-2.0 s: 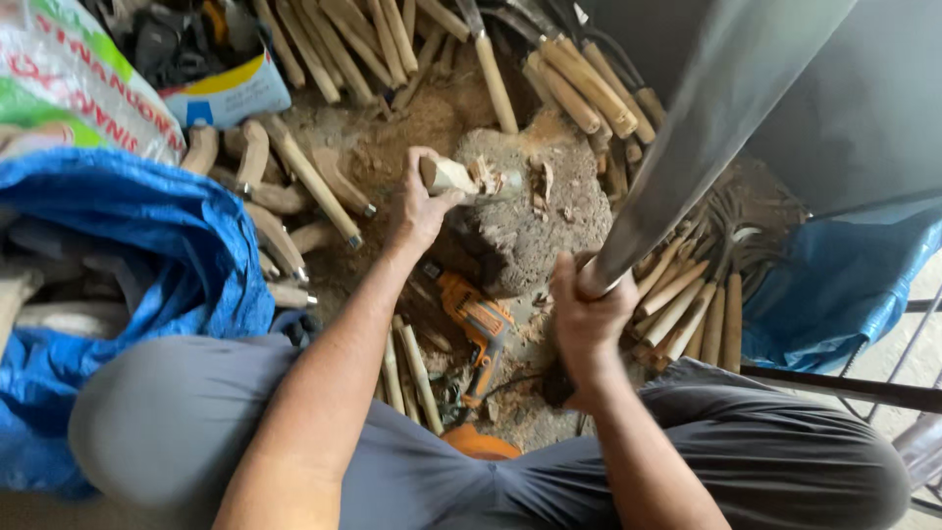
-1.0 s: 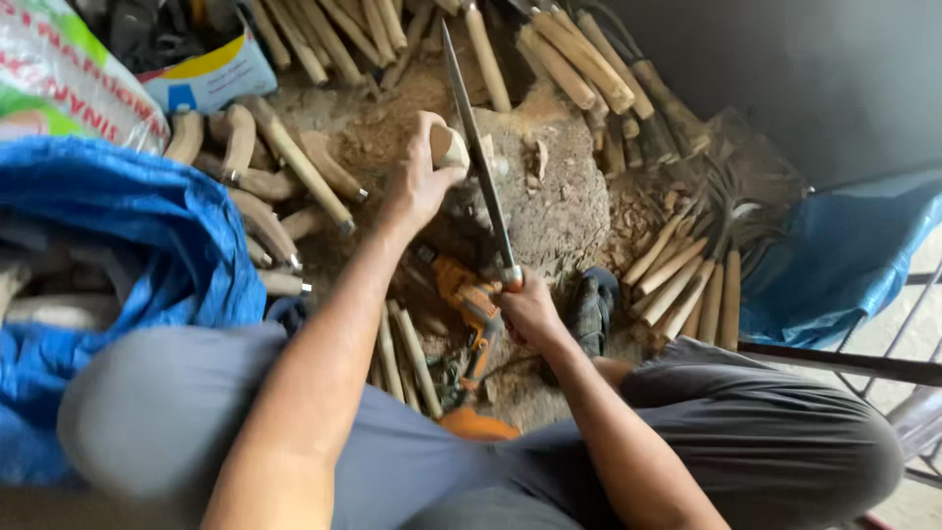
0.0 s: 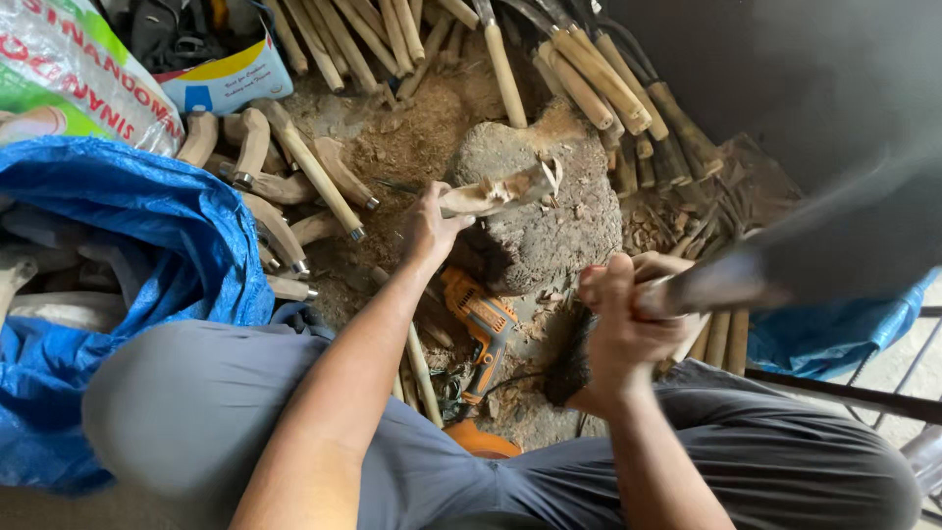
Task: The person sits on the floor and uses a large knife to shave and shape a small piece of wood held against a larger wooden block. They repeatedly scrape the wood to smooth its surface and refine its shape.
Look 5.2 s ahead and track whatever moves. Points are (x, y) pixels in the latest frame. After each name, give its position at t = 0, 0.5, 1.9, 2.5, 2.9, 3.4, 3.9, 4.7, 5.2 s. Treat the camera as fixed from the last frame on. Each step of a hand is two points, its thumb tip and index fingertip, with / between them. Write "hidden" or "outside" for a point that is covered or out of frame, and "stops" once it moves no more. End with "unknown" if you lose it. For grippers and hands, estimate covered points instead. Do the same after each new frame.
large knife with orange handle: (802, 258) (494, 203) (520, 235) (527, 217) (708, 152) (602, 164) (522, 206) (588, 152) (519, 205)
left hand: (469, 221)/(448, 192) (455, 249)/(441, 225) (462, 215)/(451, 179) (453, 224)/(456, 189) (464, 223)/(457, 191) (457, 218)/(449, 183) (450, 212)/(443, 172) (449, 196)/(445, 165) (442, 200)/(438, 168)
right hand: (592, 278)/(602, 279) (501, 315)/(512, 312) (507, 321)/(518, 334) (505, 330)/(519, 343) (570, 271)/(575, 291) (563, 284)/(569, 277) (513, 296)/(523, 291) (560, 270)/(564, 275) (518, 299)/(528, 306)

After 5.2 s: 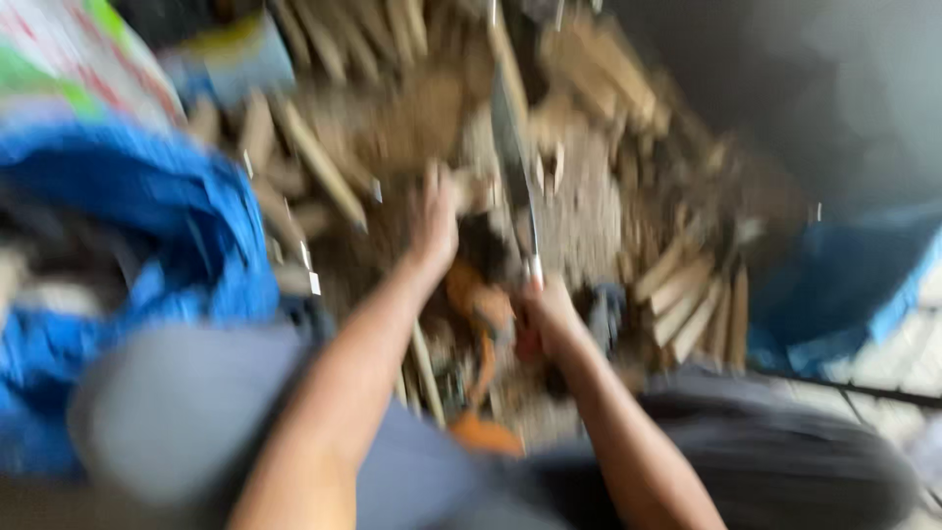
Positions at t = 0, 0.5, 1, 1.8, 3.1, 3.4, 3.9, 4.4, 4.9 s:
large knife with orange handle: (520, 203) (522, 218) (607, 175) (522, 197) (534, 157) (542, 197) (532, 165) (518, 202) (510, 167)
curved wooden handle piece: (478, 191) (483, 209) (491, 185) (477, 203) (486, 179) (494, 170) (478, 171) (489, 162) (502, 165)
left hand: (443, 197)/(440, 165) (438, 213)/(441, 182) (441, 221)/(442, 192) (437, 208)/(440, 161) (480, 185)/(462, 146) (480, 187)/(459, 152) (452, 184)/(448, 146) (484, 184)/(474, 151) (500, 184)/(488, 151)
right hand: (518, 296)/(527, 302) (508, 292)/(512, 285) (567, 255)/(568, 267) (506, 294)/(515, 294) (536, 280)/(542, 273) (532, 283)/(521, 288) (524, 290)/(532, 283) (487, 309)/(499, 311) (524, 286)/(539, 272)

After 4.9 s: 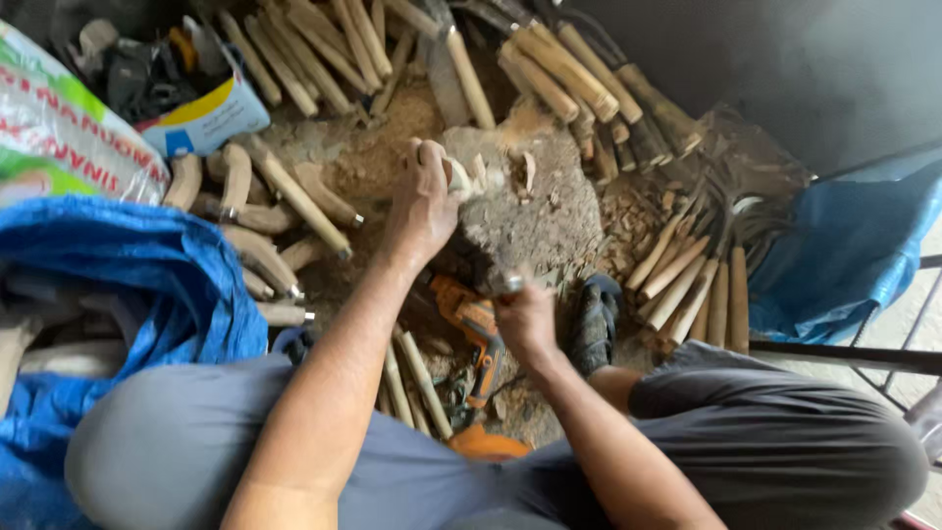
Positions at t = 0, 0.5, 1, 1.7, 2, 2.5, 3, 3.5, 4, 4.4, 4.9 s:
large knife with orange handle: (474, 177) (548, 146) (478, 181) (512, 150) (464, 203) (544, 159) (480, 177) (471, 182) (472, 201) (748, 150) (506, 185)
curved wooden handle piece: (461, 177) (470, 184) (444, 173) (452, 177) (442, 193) (447, 190) (444, 199) (447, 164) (437, 197) (463, 193) (464, 206)
left hand: (463, 196)/(444, 166) (466, 204)/(445, 168) (457, 187)/(427, 146) (446, 192)/(423, 157) (448, 193)/(421, 155) (450, 199)/(425, 165) (445, 191)/(434, 154) (457, 195)/(432, 155) (444, 215)/(411, 192) (443, 229)/(418, 200) (439, 235)/(422, 201)
right hand: (504, 291)/(518, 276) (518, 273)/(530, 280) (497, 293)/(502, 285) (519, 276)/(527, 274) (494, 298)/(496, 287) (514, 280)/(519, 281) (506, 310)/(506, 305) (497, 308)/(503, 296) (506, 295)/(518, 282) (564, 268)/(569, 274) (520, 305)/(523, 303)

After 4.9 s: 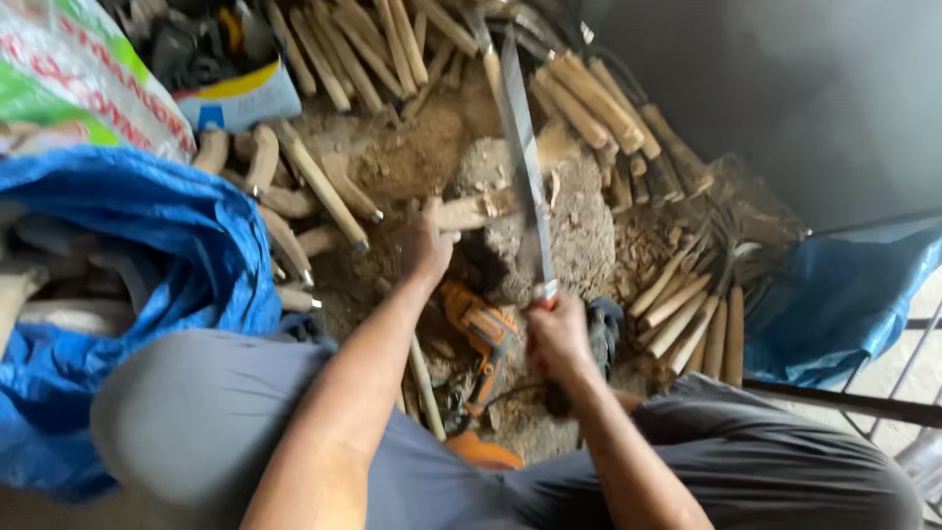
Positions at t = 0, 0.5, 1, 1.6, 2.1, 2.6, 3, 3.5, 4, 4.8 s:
large knife with orange handle: (530, 191) (523, 205) (668, 142) (535, 206) (521, 178) (585, 155) (549, 162) (549, 171) (548, 163) (560, 169)
curved wooden handle piece: (483, 208) (478, 197) (486, 197) (491, 172) (502, 171) (503, 181) (498, 188) (500, 197) (502, 190) (483, 202)
left hand: (454, 232)/(443, 197) (450, 231)/(447, 196) (450, 226)/(436, 195) (481, 192)/(468, 164) (500, 188)/(487, 155) (495, 192)/(482, 156) (495, 190)/(487, 166) (493, 192)/(489, 160) (474, 171)/(489, 144) (464, 223)/(441, 196)
right hand: (529, 309)/(533, 308) (497, 324)/(508, 331) (557, 274)/(554, 287) (508, 291)/(517, 295) (524, 294)/(531, 283) (542, 282)/(552, 285) (533, 290)/(541, 289) (535, 291)/(548, 290) (547, 284)/(552, 282) (539, 286)/(559, 292)

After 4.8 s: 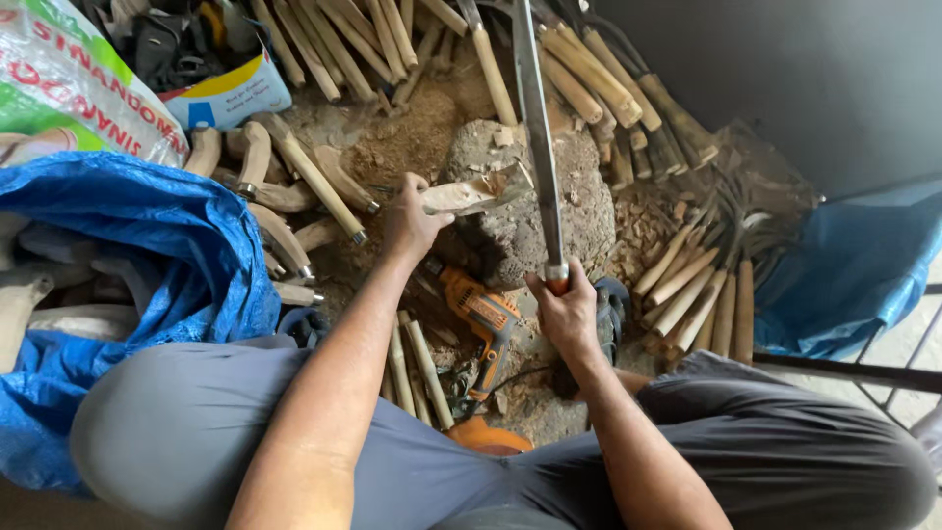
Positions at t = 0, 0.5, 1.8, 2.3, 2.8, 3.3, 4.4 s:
large knife with orange handle: (542, 155) (503, 185) (510, 193) (509, 208) (505, 215) (541, 174) (538, 169)
curved wooden handle piece: (468, 193) (467, 198) (464, 192) (463, 208) (463, 220) (477, 202) (474, 194)
right hand: (527, 275)/(548, 279) (524, 280)/(524, 272) (514, 291)/(523, 287) (505, 298)/(515, 289) (513, 303)/(520, 297) (534, 279)/(541, 279) (533, 268)/(536, 265)

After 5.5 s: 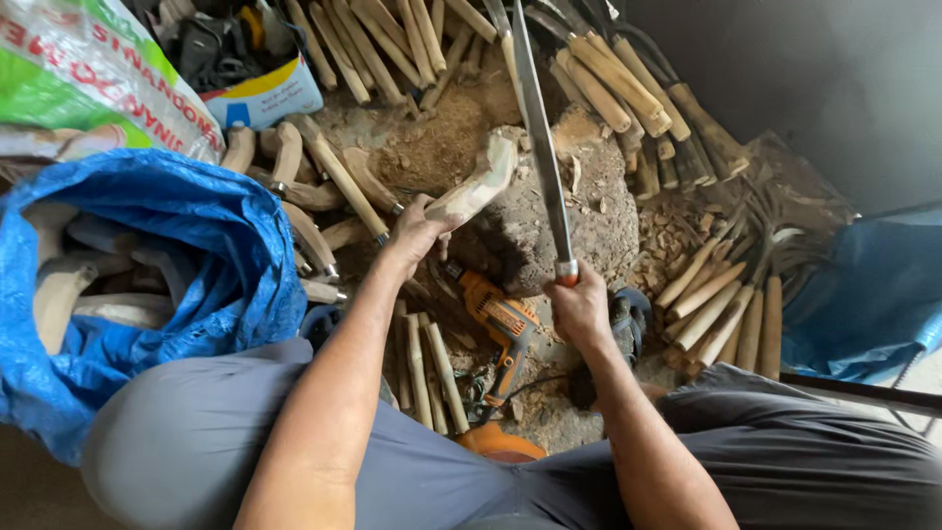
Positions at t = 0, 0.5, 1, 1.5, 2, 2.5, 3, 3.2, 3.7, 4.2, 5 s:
large knife with orange handle: (545, 159) (493, 193) (555, 161) (559, 159) (551, 192) (518, 193) (506, 169) (528, 166) (515, 179) (510, 165) (501, 175)
curved wooden handle piece: (474, 188) (472, 192) (487, 192) (484, 191) (484, 185) (483, 174) (484, 172) (481, 177) (479, 200) (477, 185) (481, 166)
left hand: (461, 218)/(445, 209) (465, 201)/(438, 175) (473, 201)/(448, 170) (476, 199)/(448, 162) (480, 190)/(454, 161) (483, 190)/(461, 161) (482, 196)/(463, 166) (486, 189)/(462, 164) (485, 180)/(466, 153) stops
right hand: (542, 280)/(554, 277) (529, 304)/(540, 303) (537, 286)/(546, 287) (537, 286)/(545, 286) (534, 286)/(541, 286) (531, 292)/(536, 287) (528, 292)/(535, 287) (539, 303)/(544, 300) (538, 307)/(542, 299) (538, 302)/(543, 294) (522, 292)/(526, 293)

